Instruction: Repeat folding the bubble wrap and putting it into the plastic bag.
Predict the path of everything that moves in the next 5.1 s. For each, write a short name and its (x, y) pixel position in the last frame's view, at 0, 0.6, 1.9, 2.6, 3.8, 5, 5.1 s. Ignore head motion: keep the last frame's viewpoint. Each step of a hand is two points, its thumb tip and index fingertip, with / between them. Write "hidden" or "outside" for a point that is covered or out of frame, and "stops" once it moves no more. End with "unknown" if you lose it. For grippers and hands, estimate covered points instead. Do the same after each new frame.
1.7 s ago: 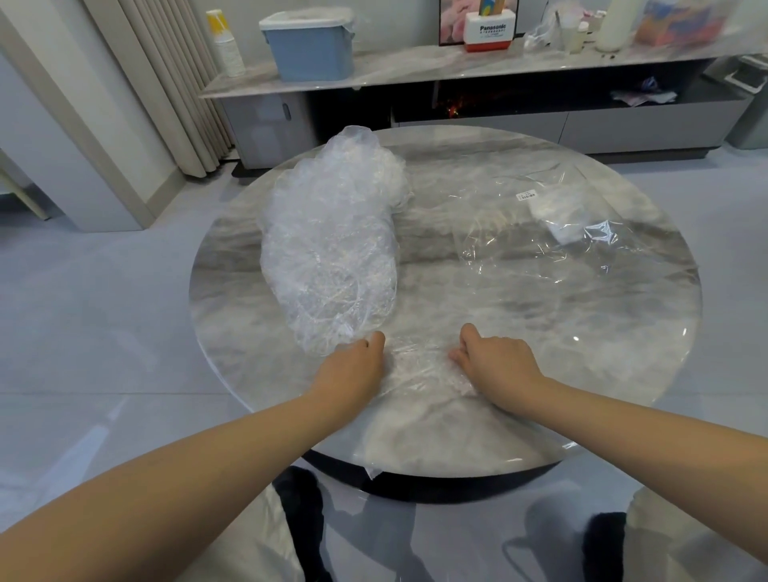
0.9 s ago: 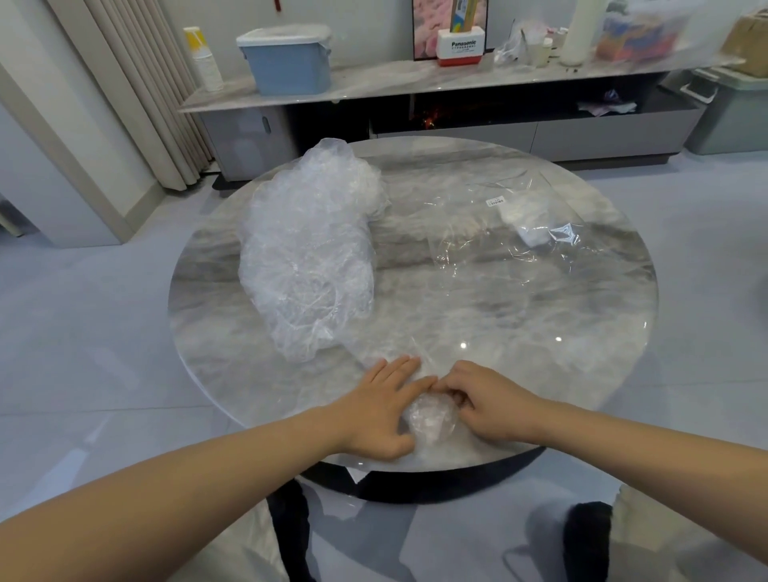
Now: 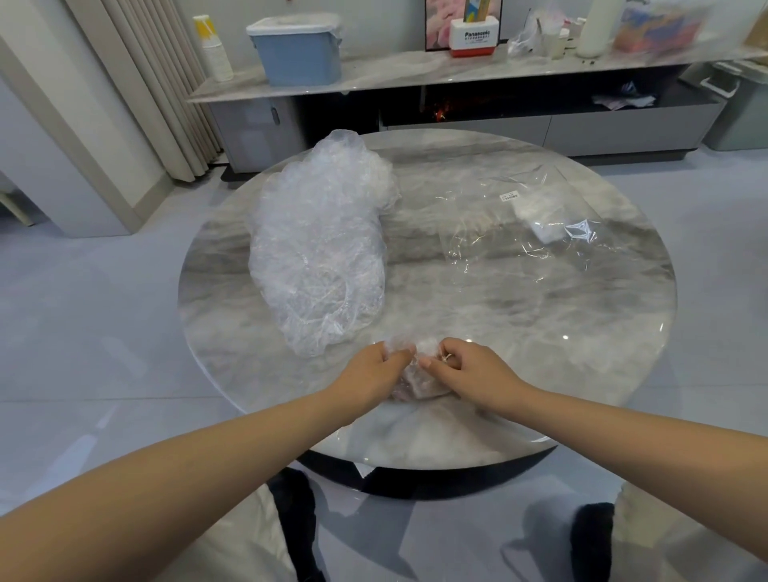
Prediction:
translucent bubble wrap piece: (418, 366) (419, 373) (427, 383) (418, 359) (418, 371) (549, 267) (554, 260)
left hand: (415, 343)/(418, 371) (416, 379)/(421, 348) (428, 387)/(427, 392) (395, 350)/(407, 332) (414, 374)/(398, 347) (491, 293)/(492, 293) (494, 303)/(495, 310)
right hand: (418, 356)/(447, 370) (422, 364)/(435, 347) (430, 381)/(438, 387) (414, 351)/(435, 350) (421, 377)/(417, 340) (545, 277)/(563, 285) (550, 265)/(576, 272)

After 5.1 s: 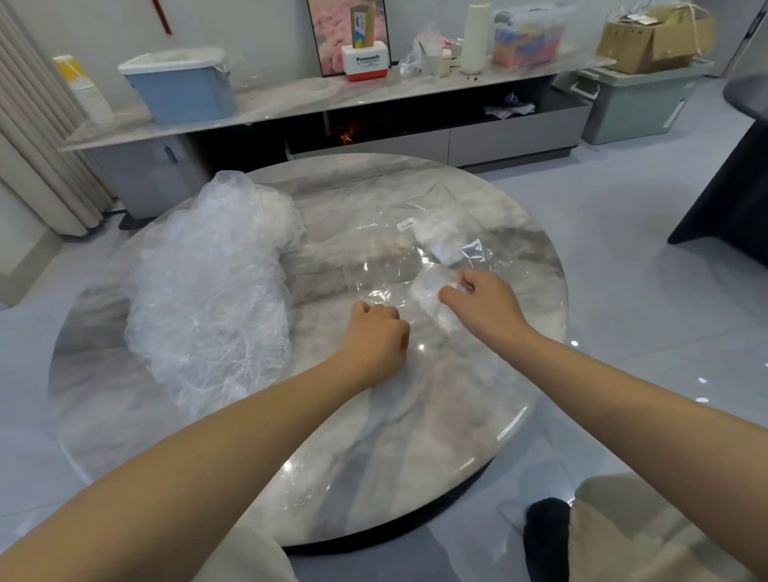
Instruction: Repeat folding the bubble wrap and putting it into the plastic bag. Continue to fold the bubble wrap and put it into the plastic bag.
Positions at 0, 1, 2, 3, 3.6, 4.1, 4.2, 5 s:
clear plastic bag: (420, 256) (409, 271) (403, 302) (423, 276) (416, 266) stops
translucent bubble wrap piece: (433, 294) (434, 362) (434, 278) (428, 258) hidden hidden hidden hidden
translucent bubble wrap piece: hidden hidden hidden hidden (238, 373) (235, 375) (248, 380) (288, 429)
left hand: (403, 333)/(407, 338) (384, 314)/(373, 320) (372, 353)/(363, 359) (353, 322)/(356, 318) (345, 355)/(334, 328) (272, 419)/(281, 372) (282, 425)/(299, 379) (292, 463)/(290, 465)
right hand: (444, 290)/(465, 295) (431, 354)/(433, 355) (438, 294)/(444, 291) (433, 363)/(418, 325) (376, 370)/(360, 327) (307, 402)/(287, 358) (307, 411)/(278, 368) (350, 424)/(356, 434)

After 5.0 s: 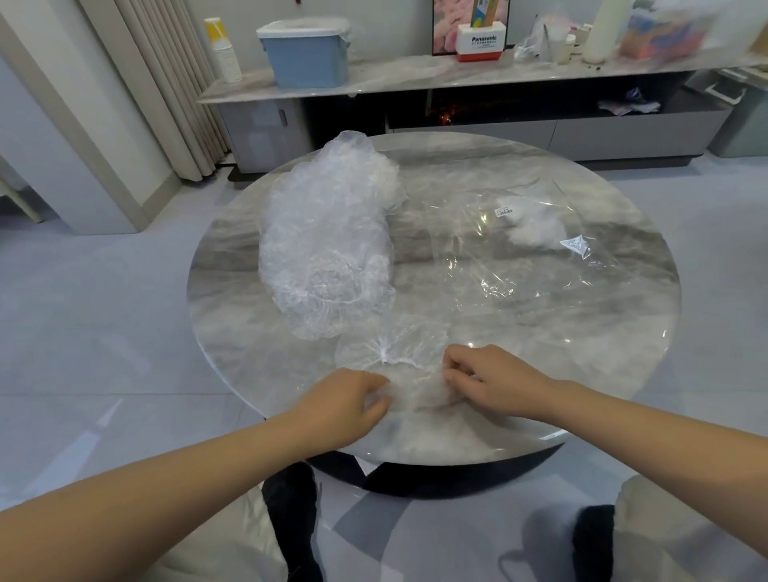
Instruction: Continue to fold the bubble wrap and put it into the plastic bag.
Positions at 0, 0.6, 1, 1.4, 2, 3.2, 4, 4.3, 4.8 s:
translucent bubble wrap piece: (396, 360) (406, 377) (412, 387) (408, 393) (407, 405) (436, 379) (429, 383) (430, 384) (438, 364)
left hand: (391, 392)/(384, 396) (361, 362)/(358, 365) (388, 390)/(403, 366) (399, 413)/(402, 355) (377, 430)/(418, 385) (424, 373)/(412, 360) (430, 404)/(436, 348) (432, 404)/(438, 348) (431, 367)/(405, 378)
right hand: (446, 371)/(452, 380) (437, 352)/(446, 353) (429, 378)/(422, 358) (432, 401)/(416, 344) (449, 393)/(430, 372) (452, 358)/(455, 374) (448, 382)/(437, 367) (439, 401)/(441, 383) (453, 362)/(461, 378)

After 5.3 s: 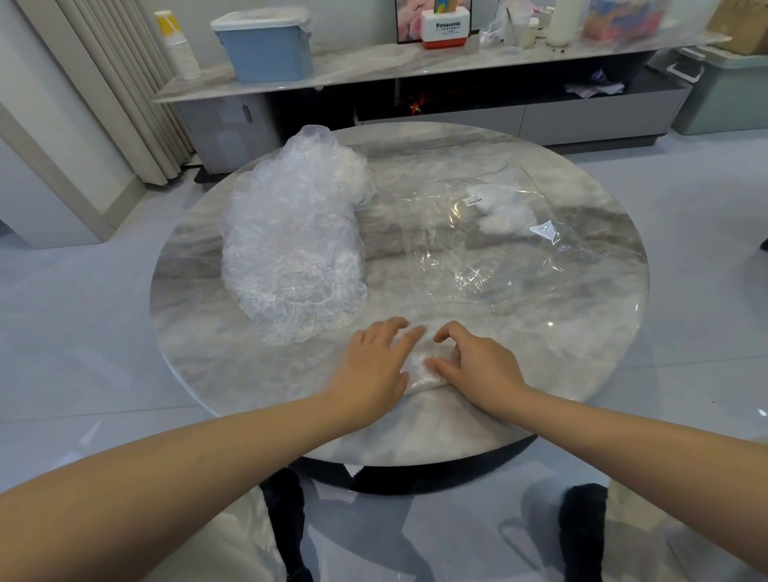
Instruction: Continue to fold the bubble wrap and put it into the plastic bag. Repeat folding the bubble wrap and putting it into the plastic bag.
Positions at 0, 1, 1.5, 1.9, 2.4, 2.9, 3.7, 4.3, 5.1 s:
clear plastic bag: (487, 233) (487, 233) (487, 233) (491, 237) (490, 264) (482, 255) (492, 279) (475, 285) (481, 286)
translucent bubble wrap piece: (422, 365) (420, 377) (443, 364) (509, 305) (514, 294) (490, 332) (500, 277) (485, 275) (500, 255)
left hand: (408, 369)/(419, 328) (422, 376)/(423, 343) (433, 315)/(436, 288) (444, 307)/(455, 313) (455, 349)/(428, 364) (445, 314)/(435, 295) (470, 324)/(453, 334) (446, 331)/(433, 340) (442, 335)/(427, 341)
right hand: (428, 354)/(434, 337) (420, 367)/(416, 341) (451, 366)/(463, 363) (525, 310)/(528, 312) (530, 296)/(533, 293) (516, 337)/(535, 331) (515, 282)/(535, 281) (511, 273)/(512, 294) (469, 290)/(467, 276)

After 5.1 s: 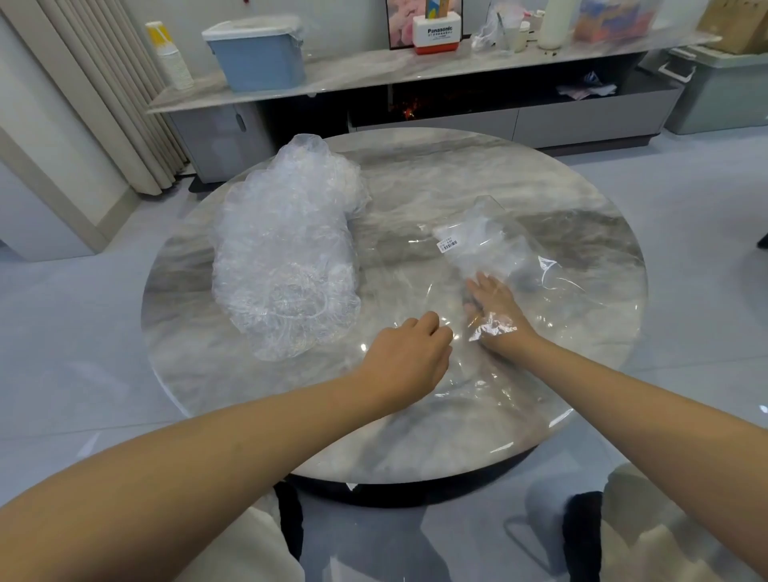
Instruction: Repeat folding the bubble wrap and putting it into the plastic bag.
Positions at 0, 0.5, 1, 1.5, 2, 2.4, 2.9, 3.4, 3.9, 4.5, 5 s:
clear plastic bag: (478, 295) (472, 261) stops
translucent bubble wrap piece: hidden hidden (299, 318) (304, 315) (324, 342) (346, 427) (368, 401) (361, 392) (356, 398) (368, 411) (350, 424)
left hand: (439, 346)/(424, 352) (448, 308)/(431, 294) (404, 336)/(393, 309) (321, 357)/(315, 333) (359, 382)/(375, 374) (391, 440)/(383, 386) (362, 461)/(378, 388) (343, 394)/(350, 403) (318, 392)/(310, 381) (363, 427)/(362, 365) (317, 399)/(338, 366)
right hand: (466, 299)/(465, 283) (482, 342)/(477, 301) (446, 352)/(427, 304) (388, 356)/(377, 328) (374, 398)/(355, 356) (401, 377)/(416, 389) (403, 380)/(423, 392) (393, 354)/(410, 362) (391, 381)/(406, 372) (389, 396)/(373, 361) (373, 450)/(371, 414)

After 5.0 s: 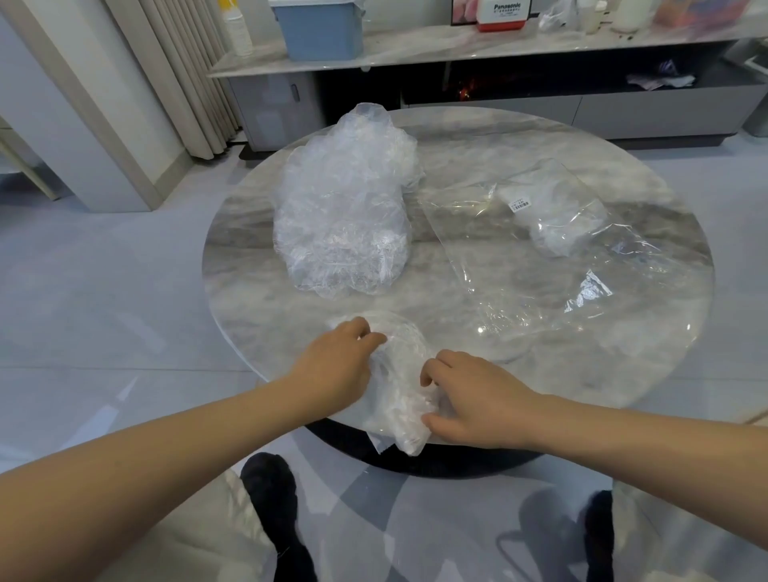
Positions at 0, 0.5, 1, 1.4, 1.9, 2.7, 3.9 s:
translucent bubble wrap piece: (398, 382) (395, 365) (396, 355) (397, 350) (418, 362) (411, 358) (396, 358)
left hand: (365, 357)/(387, 329) (375, 412)/(412, 362) (401, 348)/(366, 365) (372, 328)/(363, 338) (408, 377)/(417, 333) (419, 397)/(425, 338) (400, 349)/(386, 346)
right hand: (419, 409)/(417, 377) (418, 395)/(406, 390) (402, 345)/(410, 350) (406, 352)/(416, 327) (413, 355)/(427, 334) (436, 370)/(444, 381) (409, 359)/(399, 338)

